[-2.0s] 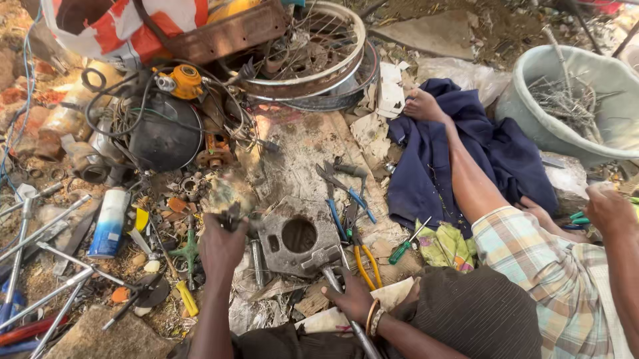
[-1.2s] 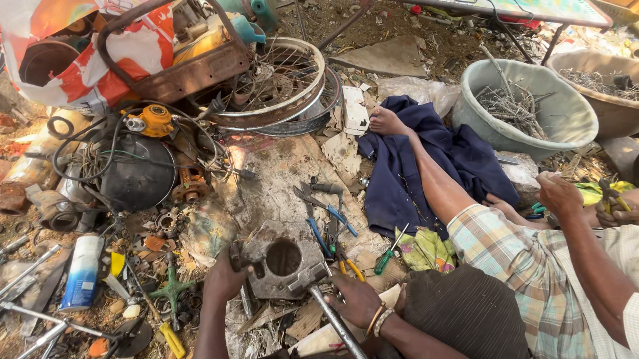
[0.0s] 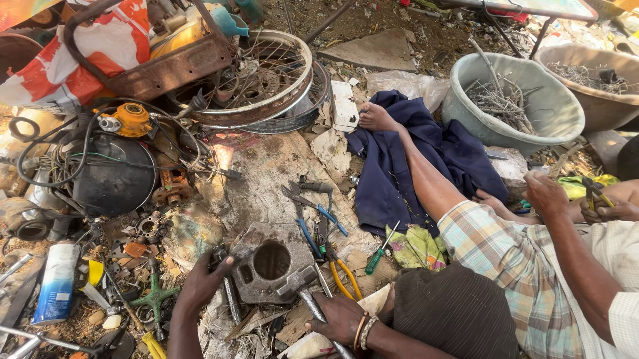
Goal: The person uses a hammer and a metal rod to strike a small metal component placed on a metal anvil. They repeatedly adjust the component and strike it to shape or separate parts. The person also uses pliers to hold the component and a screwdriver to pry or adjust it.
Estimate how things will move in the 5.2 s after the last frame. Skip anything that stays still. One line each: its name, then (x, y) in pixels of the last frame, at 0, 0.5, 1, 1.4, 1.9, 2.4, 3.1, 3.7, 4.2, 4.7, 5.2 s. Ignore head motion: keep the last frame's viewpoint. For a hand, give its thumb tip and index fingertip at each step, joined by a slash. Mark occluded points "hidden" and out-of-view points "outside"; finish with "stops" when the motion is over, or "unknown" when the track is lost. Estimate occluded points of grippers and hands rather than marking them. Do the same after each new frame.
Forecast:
steel hammer with metal handle: (310, 301) (311, 300) (311, 301) (312, 301) (308, 273) (268, 254) (303, 226) (270, 258) (274, 255) (287, 236) (273, 249)
small dark metal component: (222, 260) (221, 257) (224, 264) (227, 263) (234, 265) (229, 263) (232, 260) (233, 261) (232, 261) (230, 260) (233, 268)
left hand: (230, 259)/(212, 251) (220, 244)/(210, 249) (236, 282)/(219, 252) (238, 287)/(221, 251) (239, 284)/(228, 257) (237, 281)/(225, 247) (239, 274)/(223, 250) (243, 277)/(229, 259) (243, 270)/(224, 257) (241, 276)/(225, 250) (238, 278)/(228, 263)
right hand: (309, 327)/(316, 297) (310, 326)/(318, 301) (308, 327)/(317, 300) (313, 323)/(320, 302) (310, 298)/(309, 281) (273, 277)/(277, 249) (286, 255)/(295, 237) (273, 275)/(283, 261) (274, 272)/(283, 262) (275, 261)/(286, 245) (269, 274)/(279, 255)

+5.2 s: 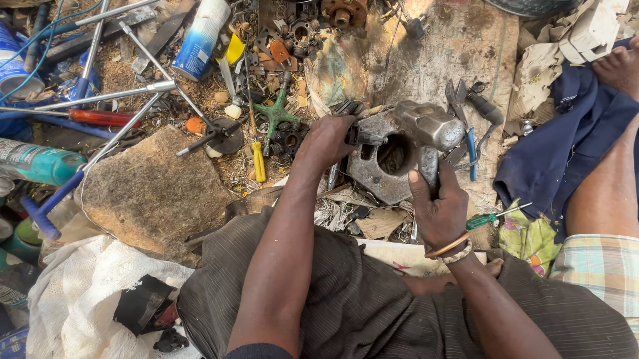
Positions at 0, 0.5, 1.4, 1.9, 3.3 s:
steel hammer with metal handle: (429, 150) (393, 148) (584, 170) (591, 163) (493, 121)
left hand: (353, 147)/(353, 125) (352, 140)/(350, 120) (343, 141)/(346, 126) (335, 135)/(345, 128) (341, 137)/(346, 128)
right hand: (412, 173)/(426, 158) (387, 170)/(396, 161) (513, 186)/(526, 166) (507, 185)/(507, 168) (463, 158)/(473, 153)

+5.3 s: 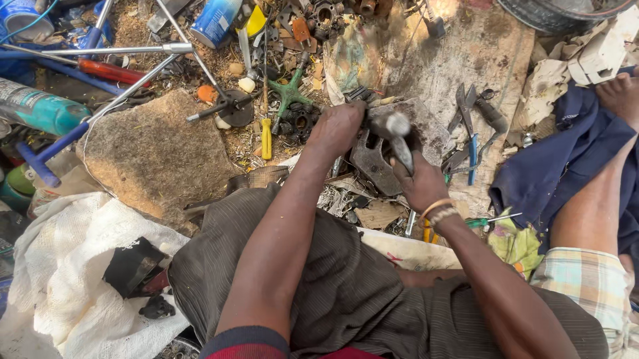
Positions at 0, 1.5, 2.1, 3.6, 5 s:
steel hammer with metal handle: (397, 142) (448, 129) (578, 158) (420, 170) (395, 164)
small dark metal component: (363, 118) (364, 116) (365, 119) (357, 140) (354, 140)
left hand: (347, 123)/(354, 117) (349, 119)/(356, 114) (347, 124)/(351, 118) (350, 150)/(349, 134) (352, 149)/(351, 132)
right hand: (405, 150)/(413, 146) (434, 153)/(445, 155) (510, 173)/(491, 169) (401, 177)/(407, 184) (392, 181)/(401, 192)

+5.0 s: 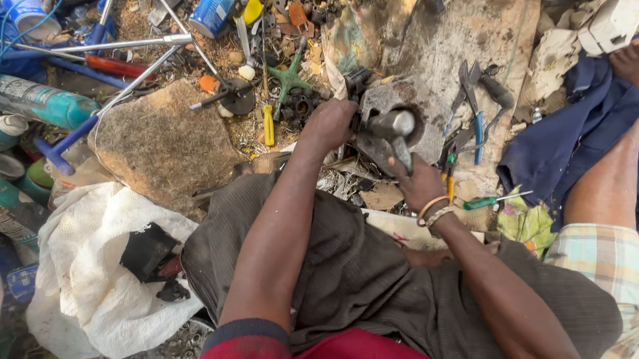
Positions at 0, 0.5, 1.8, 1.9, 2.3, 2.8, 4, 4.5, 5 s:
steel hammer with metal handle: (396, 143) (392, 153) (485, 129) (449, 121) (484, 90) (413, 193) (419, 202) stops
small dark metal component: (355, 122) (356, 124) (356, 98) (357, 97) (361, 95) (348, 80) (342, 85) (291, 135) (210, 215)
short silver metal cylinder piece: hidden hidden hidden hidden (398, 92) (398, 92) (466, 210) (441, 206) (446, 192)
left hand: (353, 131)/(352, 114) (350, 136)/(347, 120) (358, 122)/(354, 84) (359, 124)/(355, 85) (359, 121)/(359, 80) (339, 52)/(348, 51) (339, 97)/(335, 104) (333, 100)/(325, 107) (347, 95)/(347, 94)
right hand: (394, 160)/(404, 171) (388, 172)/(398, 190) (453, 161)/(452, 157) (427, 135)/(433, 131) (458, 133)/(457, 146) (405, 200)/(419, 196) (484, 202)/(460, 189) (444, 199)/(429, 187) (449, 183)/(438, 173)

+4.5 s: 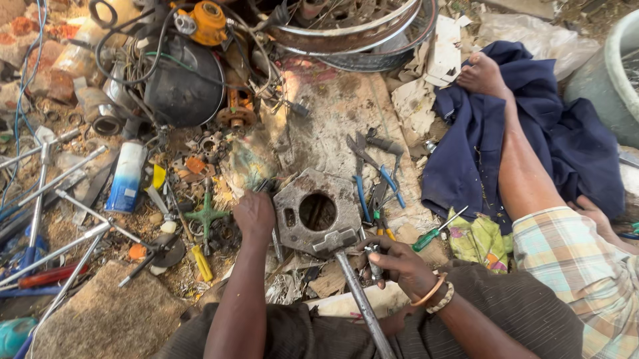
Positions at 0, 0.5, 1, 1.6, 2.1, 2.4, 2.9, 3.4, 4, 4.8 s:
small dark metal component: (225, 256) outside outside outside (197, 303) (233, 230) (243, 255) stops
short silver metal cylinder piece: (374, 263) (376, 246) (396, 244) (396, 243) (378, 242) (381, 254) (370, 256) (365, 251) (351, 270) hidden
left hand: (262, 202)/(258, 211) (262, 200)/(263, 198) outside outside (168, 288)/(187, 275) (244, 235)/(239, 223) (371, 266)/(365, 242) (339, 250)/(348, 235) (332, 242)/(354, 241) outside
right hand: (373, 255)/(361, 247) (374, 238)/(364, 231) (396, 230)/(384, 225) (396, 227)/(388, 229) (389, 246)/(370, 224) (389, 260)/(375, 234) (378, 269)/(375, 242) (375, 271)/(362, 243) (366, 274)/(365, 250) (359, 261)/(356, 246)

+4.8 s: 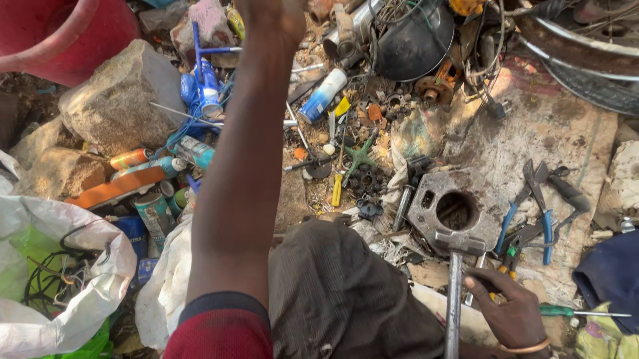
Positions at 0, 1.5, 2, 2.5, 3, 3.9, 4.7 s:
dark metal housing with silver socket: hidden (452, 232) (483, 263) (491, 266) (492, 267) (498, 261) (515, 250)
left hand: outside (439, 224)/(449, 217) (471, 255)/(487, 249) (471, 268)/(489, 253) (471, 277)/(486, 250) (470, 249)/(483, 236) (458, 202)/(459, 197)
right hand: (469, 284)/(473, 270) (484, 276)/(499, 255) (472, 283)/(502, 258) (477, 290)/(514, 253) (504, 277)/(496, 267) (492, 270)/(513, 254) (515, 259)/(531, 240)

